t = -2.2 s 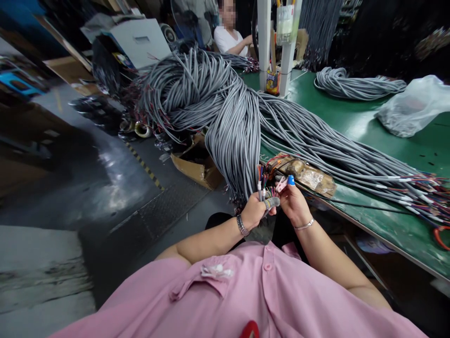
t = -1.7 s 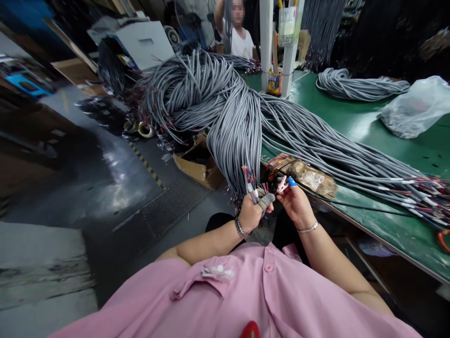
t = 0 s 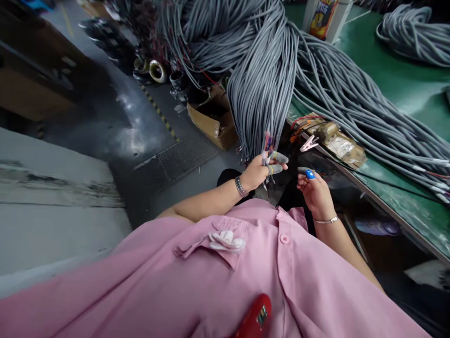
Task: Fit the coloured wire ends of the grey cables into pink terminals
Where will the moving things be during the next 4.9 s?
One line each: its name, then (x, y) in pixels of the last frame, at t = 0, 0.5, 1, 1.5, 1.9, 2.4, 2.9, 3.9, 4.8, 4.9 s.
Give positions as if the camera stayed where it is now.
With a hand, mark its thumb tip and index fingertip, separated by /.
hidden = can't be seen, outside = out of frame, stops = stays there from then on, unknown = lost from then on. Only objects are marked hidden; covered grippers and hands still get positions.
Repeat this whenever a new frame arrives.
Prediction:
handful of grey cables with coloured wire ends: (266, 160) (278, 168) (257, 171) (282, 182) (289, 178) (279, 167) (284, 166) (279, 168) (273, 158) (273, 157)
left hand: (285, 168)/(286, 161) (289, 182)/(295, 167) (268, 177)/(274, 168) (291, 194)/(301, 179) (295, 184)/(293, 183) (288, 172)/(293, 166) (287, 174)/(292, 150) (292, 168)/(296, 162) (287, 158)/(284, 162) (288, 156)/(283, 159)
right hand: (308, 173)/(302, 170) (278, 183)/(277, 169) (306, 182)/(305, 172) (293, 183)/(294, 175) (302, 171)/(300, 167) (311, 165)/(310, 163) (297, 176)/(298, 160) (290, 171)/(289, 164) (292, 161)/(293, 163) (291, 161)/(292, 164)

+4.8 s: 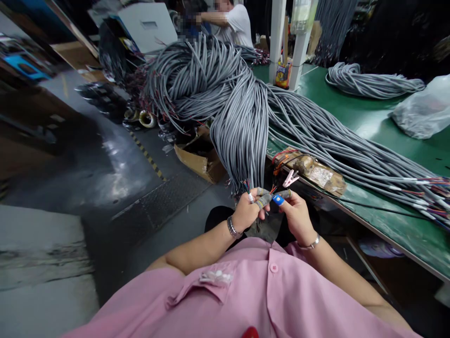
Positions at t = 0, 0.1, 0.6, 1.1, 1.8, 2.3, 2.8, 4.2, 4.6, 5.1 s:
handful of grey cables with coloured wire ends: (257, 198) (257, 197) (259, 199) (259, 204) (256, 200) (256, 195) (265, 190) stops
left hand: (271, 196)/(270, 199) (271, 194)/(268, 197) (271, 198)/(268, 201) (274, 206)/(270, 210) (270, 196)/(267, 203) (272, 193)/(268, 198) (284, 190)/(278, 196) stops
right hand: (276, 199)/(278, 200) (275, 199)/(277, 201) (276, 196)/(275, 194) (276, 201)/(276, 201) (275, 199)/(275, 200) (304, 185)/(291, 189) (302, 173)/(288, 180) (300, 170)/(290, 178) (301, 171)/(288, 179) (305, 172)/(290, 181)

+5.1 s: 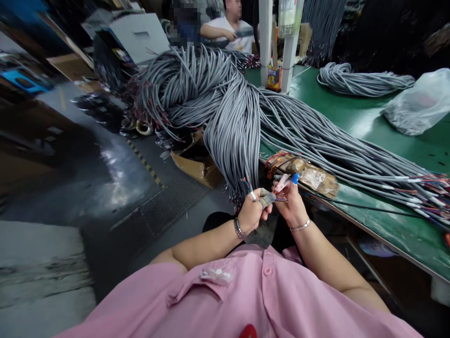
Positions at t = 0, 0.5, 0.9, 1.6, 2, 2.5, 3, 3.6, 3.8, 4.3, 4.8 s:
handful of grey cables with coloured wire ends: (258, 197) (255, 199) (258, 197) (254, 200) (256, 198) (253, 204) (260, 211) (258, 209) (254, 206) (250, 202) (250, 202)
left hand: (275, 195)/(269, 202) (271, 195)/(268, 200) (272, 193)/(269, 200) (268, 194)/(267, 198) (270, 193)/(269, 198) (268, 198)/(265, 203) (274, 215)/(269, 216) (274, 210)/(271, 214) (270, 205)/(267, 210) (265, 199)/(263, 203) (264, 199)/(262, 204)
right hand: (296, 176)/(282, 185) (293, 177)/(283, 181) (290, 175)/(282, 180) (291, 179)/(283, 184) (288, 177)/(282, 181) (290, 185)/(278, 189) (270, 208)/(270, 208) (271, 201)/(272, 203) (270, 197)/(272, 200) (271, 197)/(273, 202) (285, 192)/(278, 197)

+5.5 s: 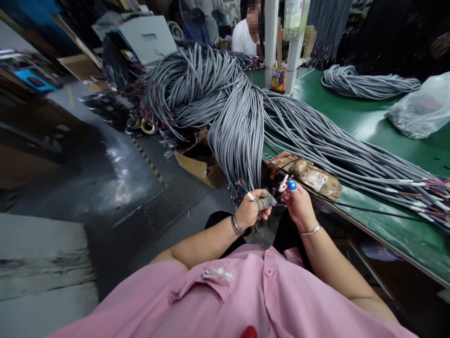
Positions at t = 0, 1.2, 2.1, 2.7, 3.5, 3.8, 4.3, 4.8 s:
right hand: (291, 183)/(286, 189) (293, 178)/(286, 187) (295, 179)/(285, 184) (296, 176)/(284, 181) (294, 179)/(287, 188) (297, 179)/(283, 185) (299, 177)/(284, 184) (295, 180)/(286, 185)

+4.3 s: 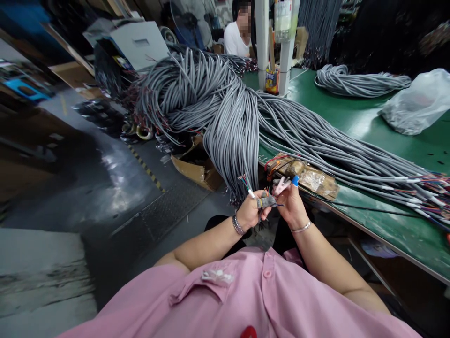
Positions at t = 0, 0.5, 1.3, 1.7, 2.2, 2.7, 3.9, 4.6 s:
handful of grey cables with coloured wire ends: (257, 197) (255, 202) (256, 198) (258, 200) (255, 203) (257, 202) (257, 206) (252, 207)
right hand: (295, 178)/(281, 186) (291, 182)/(283, 187) (289, 178)/(282, 186) (293, 180)/(281, 186) (291, 183)/(283, 187) (292, 181)/(281, 186) (277, 207)/(277, 207) (271, 201)/(272, 204)

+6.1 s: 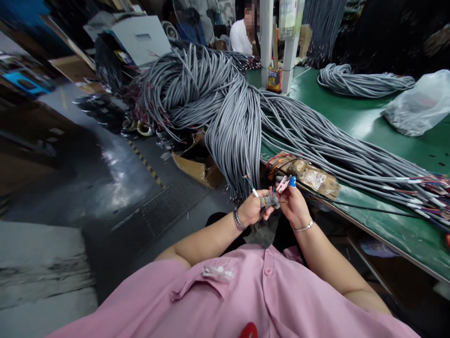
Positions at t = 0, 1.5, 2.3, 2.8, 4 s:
handful of grey cables with coloured wire ends: (259, 196) (256, 203) (256, 203) (257, 199) (258, 207)
left hand: (276, 198)/(276, 204) (273, 199)/(271, 206) (272, 198)/(270, 204) (272, 193)/(266, 200) (270, 210)/(269, 210)
right hand: (291, 178)/(281, 183) (295, 179)/(285, 184) (298, 180)/(283, 184) (292, 179)/(285, 182) (277, 200)/(274, 200)

